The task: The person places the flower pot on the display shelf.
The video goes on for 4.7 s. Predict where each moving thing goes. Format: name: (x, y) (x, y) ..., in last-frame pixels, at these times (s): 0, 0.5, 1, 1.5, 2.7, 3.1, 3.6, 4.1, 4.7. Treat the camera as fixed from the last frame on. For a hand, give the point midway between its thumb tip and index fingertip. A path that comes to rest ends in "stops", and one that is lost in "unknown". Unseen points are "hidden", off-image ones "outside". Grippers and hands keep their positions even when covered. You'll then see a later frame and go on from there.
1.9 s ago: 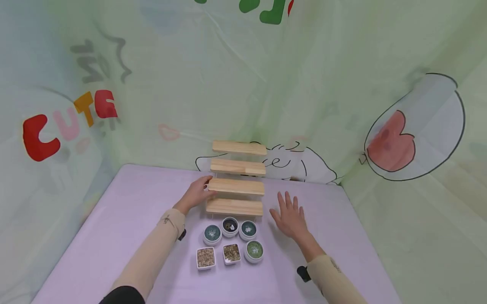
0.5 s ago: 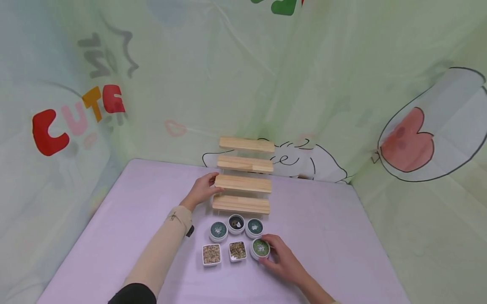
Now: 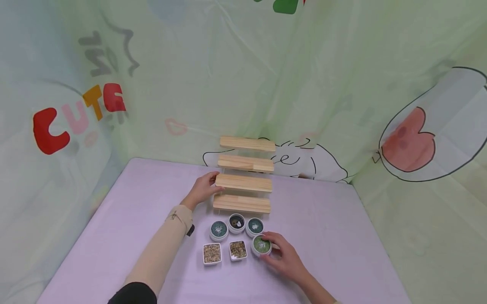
round white pot with light green top: (262, 246) (262, 221) (258, 194) (257, 173) (245, 141) (245, 140) (243, 139) stops
right hand: (272, 245) (274, 219) (270, 192) (269, 171) (258, 138) (257, 137) (255, 136) (253, 134) (262, 141)

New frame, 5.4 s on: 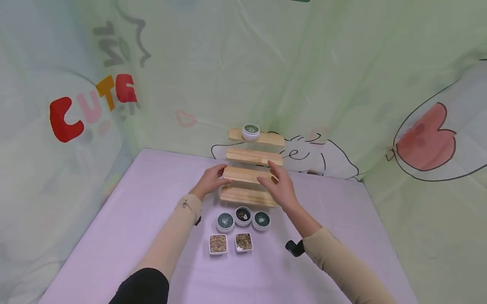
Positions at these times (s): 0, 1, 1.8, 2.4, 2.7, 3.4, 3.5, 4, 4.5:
round white pot with teal top: (261, 220) (261, 220) (261, 220) (261, 220) (263, 215) (271, 189) (271, 187) (276, 171) (279, 153)
right hand: (274, 169) (274, 214) (271, 221) (271, 221) (272, 216) (280, 191) (281, 188) (285, 171) (288, 153)

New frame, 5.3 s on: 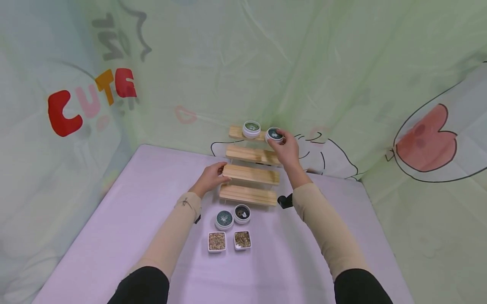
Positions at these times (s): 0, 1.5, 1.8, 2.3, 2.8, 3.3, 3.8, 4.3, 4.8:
right hand: (284, 135) (286, 136) (283, 148) (273, 174) (260, 211) (255, 233) (254, 241) stops

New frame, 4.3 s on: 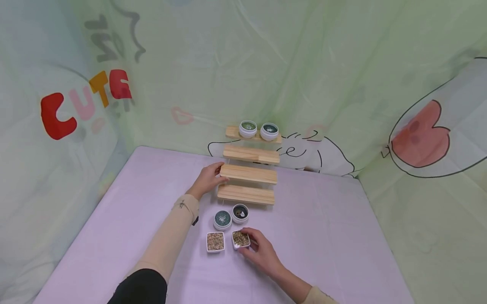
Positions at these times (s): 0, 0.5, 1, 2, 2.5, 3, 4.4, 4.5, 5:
square white pot with dark pebbles: (240, 240) (240, 238) (246, 227) (254, 173) (252, 156) (248, 147) stops
right hand: (251, 239) (251, 238) (257, 228) (265, 174) (263, 156) (259, 146) (258, 146) (258, 146) (267, 149)

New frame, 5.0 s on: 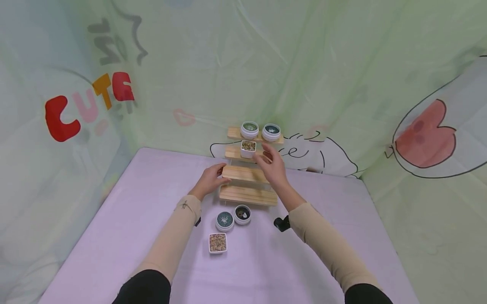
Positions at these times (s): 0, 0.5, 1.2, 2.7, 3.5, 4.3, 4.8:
round white pot with black top: (242, 215) (242, 215) (242, 215) (243, 214) (254, 197) (267, 162) (268, 155)
right hand: (269, 150) (266, 176) (259, 210) (252, 214) (263, 197) (275, 161) (277, 154)

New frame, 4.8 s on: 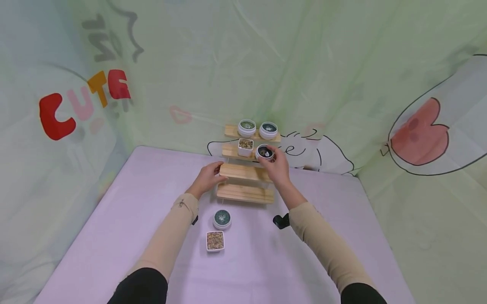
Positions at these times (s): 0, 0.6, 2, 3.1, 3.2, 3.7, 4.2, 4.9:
round white pot with teal top: (222, 219) (222, 219) (222, 219) (222, 219) (222, 219) (222, 219) (222, 219) (231, 208)
right hand: (274, 152) (274, 148) (271, 167) (240, 215) (239, 216) (235, 219) (233, 220) (243, 208)

